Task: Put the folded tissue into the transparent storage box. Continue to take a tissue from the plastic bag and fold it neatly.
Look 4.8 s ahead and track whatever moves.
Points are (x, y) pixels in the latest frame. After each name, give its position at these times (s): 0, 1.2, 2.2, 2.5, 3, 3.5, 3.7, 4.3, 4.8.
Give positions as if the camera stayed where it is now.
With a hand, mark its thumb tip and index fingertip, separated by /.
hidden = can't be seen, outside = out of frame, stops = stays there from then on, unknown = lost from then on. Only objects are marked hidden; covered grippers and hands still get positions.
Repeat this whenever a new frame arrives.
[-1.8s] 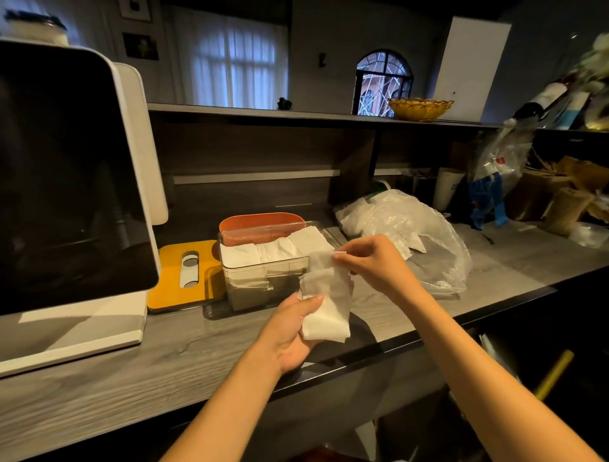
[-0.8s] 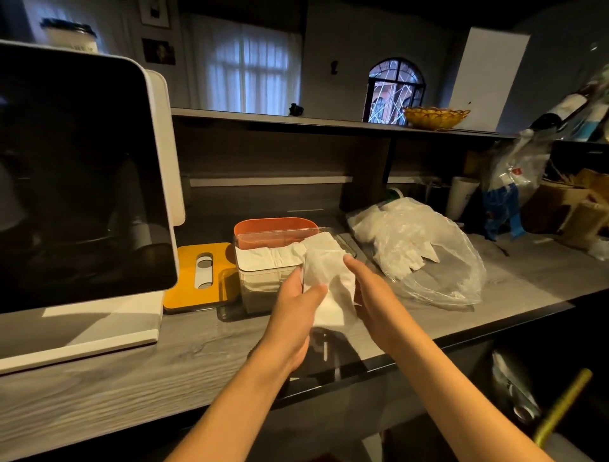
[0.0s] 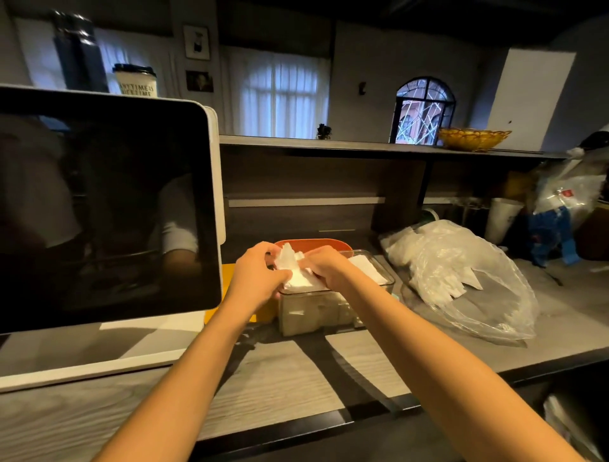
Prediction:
stack of white tissues: hidden hidden (451, 277) (451, 277) (450, 275) (450, 275) (463, 267) (461, 260) (441, 289)
left hand: (288, 273)/(280, 248) (317, 214)/(341, 219) (430, 251)/(422, 249) (419, 249)/(417, 254) (425, 246)/(424, 250) (431, 251)/(429, 245) (429, 257)/(431, 254) (416, 259)/(441, 268) (416, 272)/(431, 280)
right hand: (294, 262)/(302, 263) (367, 204)/(346, 215) (464, 243)/(446, 258) (455, 254)/(446, 266) (444, 257)/(453, 258) (429, 282)/(442, 277) (451, 275)/(453, 278) (453, 249)/(442, 257) (430, 261)/(416, 286)

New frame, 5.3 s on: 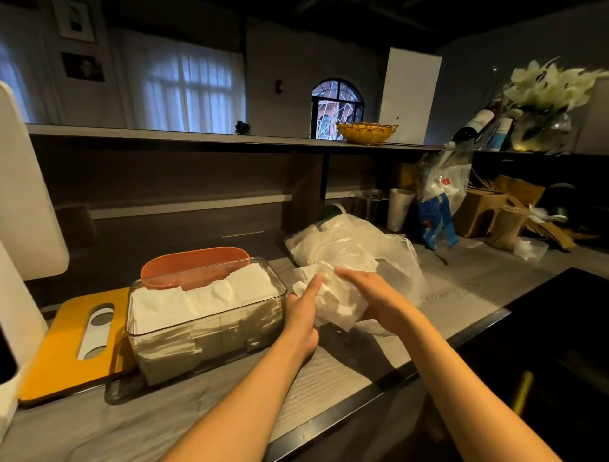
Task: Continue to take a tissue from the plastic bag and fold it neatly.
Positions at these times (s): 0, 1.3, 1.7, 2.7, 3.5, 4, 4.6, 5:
stack of white tissues: (332, 295) (332, 293) (344, 295) (347, 317) (349, 314) (349, 302) (340, 309) (341, 311)
left hand: (321, 274)/(316, 282) (316, 278)/(335, 277) (324, 290)/(331, 286) (335, 294)/(344, 292) (334, 283)/(348, 288) (335, 298)/(334, 285) (332, 287)/(337, 282) (335, 292)/(335, 275)
right hand: (335, 265)/(335, 280) (356, 256)/(352, 258) (363, 256)/(357, 243) (347, 296)/(340, 289) (356, 295)/(355, 298) (374, 247)/(363, 242) (343, 286)/(346, 270) (344, 267)/(345, 261)

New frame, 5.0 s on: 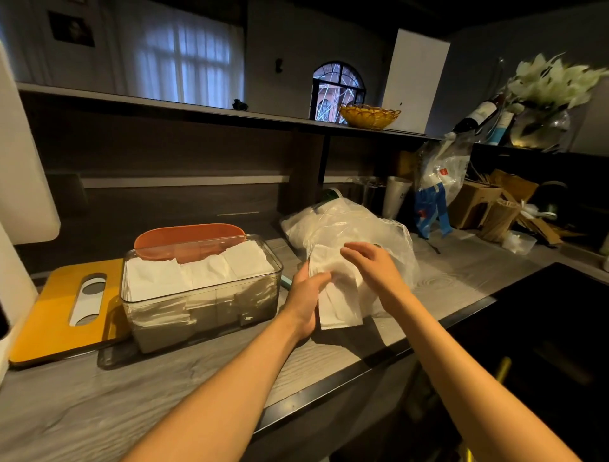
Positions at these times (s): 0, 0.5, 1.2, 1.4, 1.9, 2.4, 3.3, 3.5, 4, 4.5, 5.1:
stack of white tissues: (336, 289) (337, 285) (337, 272) (333, 277) (335, 273) (340, 277) (337, 279) (337, 275) (338, 292) (270, 319) (122, 375)
left hand: (330, 272)/(331, 255) (342, 280)/(343, 272) (308, 260)/(329, 262) (318, 259)/(333, 261) (308, 255)/(336, 261) (341, 283)/(347, 267) (342, 281)/(338, 269) (339, 287)/(337, 273) (338, 278)/(343, 272) (269, 326)/(264, 289) (96, 363)/(95, 349)
right hand: (340, 247)/(341, 242) (339, 243)/(335, 242) (358, 222)/(354, 222) (349, 243)/(341, 247) (336, 249)/(345, 231) (364, 219)/(361, 221) (343, 238)/(340, 245) (363, 219)/(356, 226) (343, 262)/(339, 258) (275, 290)/(278, 270) (141, 366)/(142, 343)

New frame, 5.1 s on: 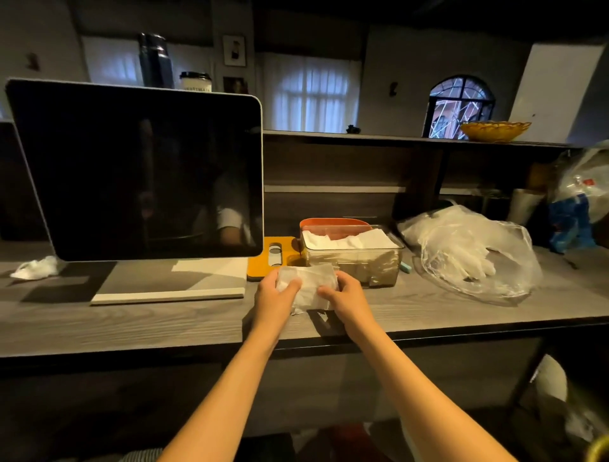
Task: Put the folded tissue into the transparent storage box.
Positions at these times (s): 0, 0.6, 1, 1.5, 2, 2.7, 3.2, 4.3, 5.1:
stack of white tissues: (307, 288) (307, 292) (307, 294) (306, 297) (306, 300) (306, 285) (328, 243) (346, 242) (346, 242)
left hand: (296, 277)/(294, 271) (283, 264)/(282, 266) (285, 265)/(284, 267) (281, 264)/(286, 271) (284, 266)/(292, 275) (300, 273)/(296, 274) (322, 238)/(327, 236) (319, 205)/(312, 217) (424, 205)/(433, 209)
right hand: (317, 285)/(318, 272) (320, 263)/(320, 262) (313, 267)/(311, 271) (312, 267)/(308, 280) (311, 265)/(308, 284) (319, 270)/(317, 265) (333, 222)/(335, 211) (352, 214)/(358, 222) (452, 211)/(441, 212)

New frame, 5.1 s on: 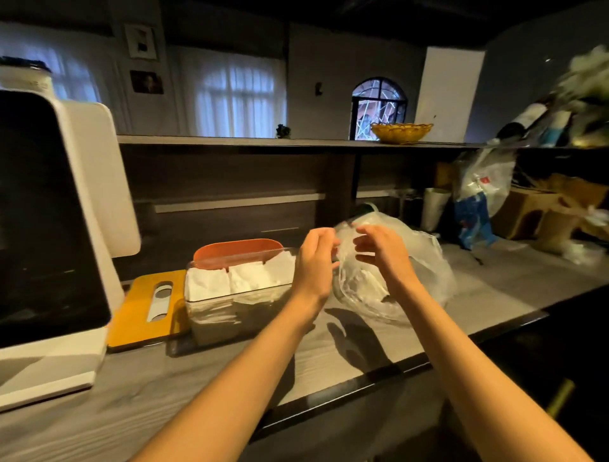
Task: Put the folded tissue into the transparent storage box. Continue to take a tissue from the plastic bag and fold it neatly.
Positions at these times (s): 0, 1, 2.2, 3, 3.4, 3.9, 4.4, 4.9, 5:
stack of white tissues: hidden (396, 258) (367, 280) (379, 272) (372, 280) (373, 289) (376, 280) (372, 284) (372, 284)
left hand: (329, 230)/(341, 232) (359, 260)/(370, 263) (361, 268)/(367, 271) (367, 287)/(371, 276) (360, 280)/(371, 280) (374, 295)/(374, 272) (358, 273)/(372, 276) (361, 281)/(365, 273) (359, 282)/(364, 271)
right hand: (364, 230)/(353, 231) (404, 256)/(403, 248) (374, 270)/(378, 265) (413, 220)/(419, 206) (386, 263)/(389, 251) (387, 258)/(387, 263) (401, 235)/(402, 228) (391, 259)/(384, 262) (397, 254)/(391, 255)

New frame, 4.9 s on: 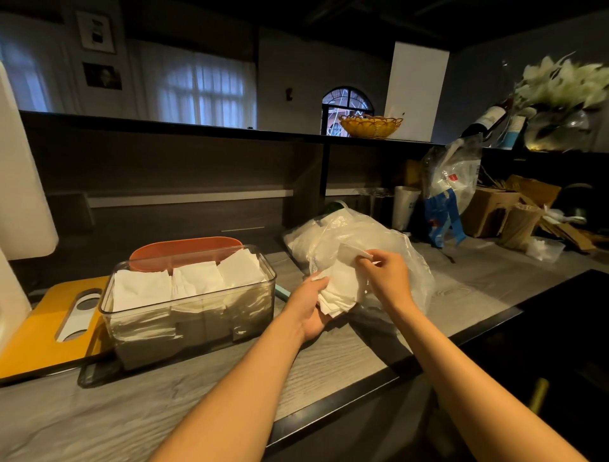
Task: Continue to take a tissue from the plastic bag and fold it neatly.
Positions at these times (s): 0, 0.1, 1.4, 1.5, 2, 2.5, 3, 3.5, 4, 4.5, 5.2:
stack of white tissues: (341, 284) (341, 284) (335, 287) (342, 284) (354, 284) (369, 244) (332, 286) (342, 270) (343, 287) (346, 281) (347, 268)
left hand: (329, 281)/(334, 272) (326, 283)/(332, 270) (337, 272)/(338, 264) (336, 283)/(333, 259) (344, 286)/(345, 259) (316, 259)/(342, 278) (309, 260)/(342, 267) (323, 276)/(341, 282) (346, 282)/(352, 279) (353, 297)/(356, 280) (320, 266)/(338, 269)
right hand: (361, 255)/(354, 259) (367, 250)/(361, 251) (343, 275)/(336, 277) (365, 257)/(357, 252) (366, 246)/(358, 250) (372, 239)/(376, 227) (333, 283)/(347, 305) (369, 211)/(363, 214) (344, 249)/(346, 249) (368, 237)/(364, 238) (366, 218)/(359, 223)

